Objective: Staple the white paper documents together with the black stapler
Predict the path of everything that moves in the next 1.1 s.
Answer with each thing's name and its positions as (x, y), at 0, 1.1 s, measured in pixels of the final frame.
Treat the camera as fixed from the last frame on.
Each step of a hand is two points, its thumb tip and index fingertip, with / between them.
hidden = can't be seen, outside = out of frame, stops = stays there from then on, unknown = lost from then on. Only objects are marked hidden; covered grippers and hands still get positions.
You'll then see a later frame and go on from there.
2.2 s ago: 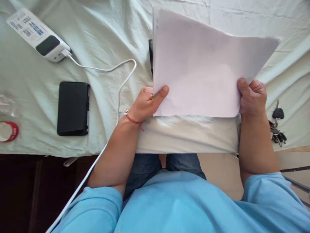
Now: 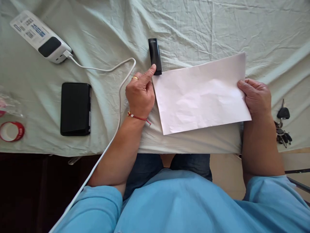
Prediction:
stack of white paper: (202, 96) (201, 110)
left hand: (149, 79)/(154, 67) (155, 89)/(148, 69)
right hand: (236, 84)/(237, 87) (224, 92)/(225, 91)

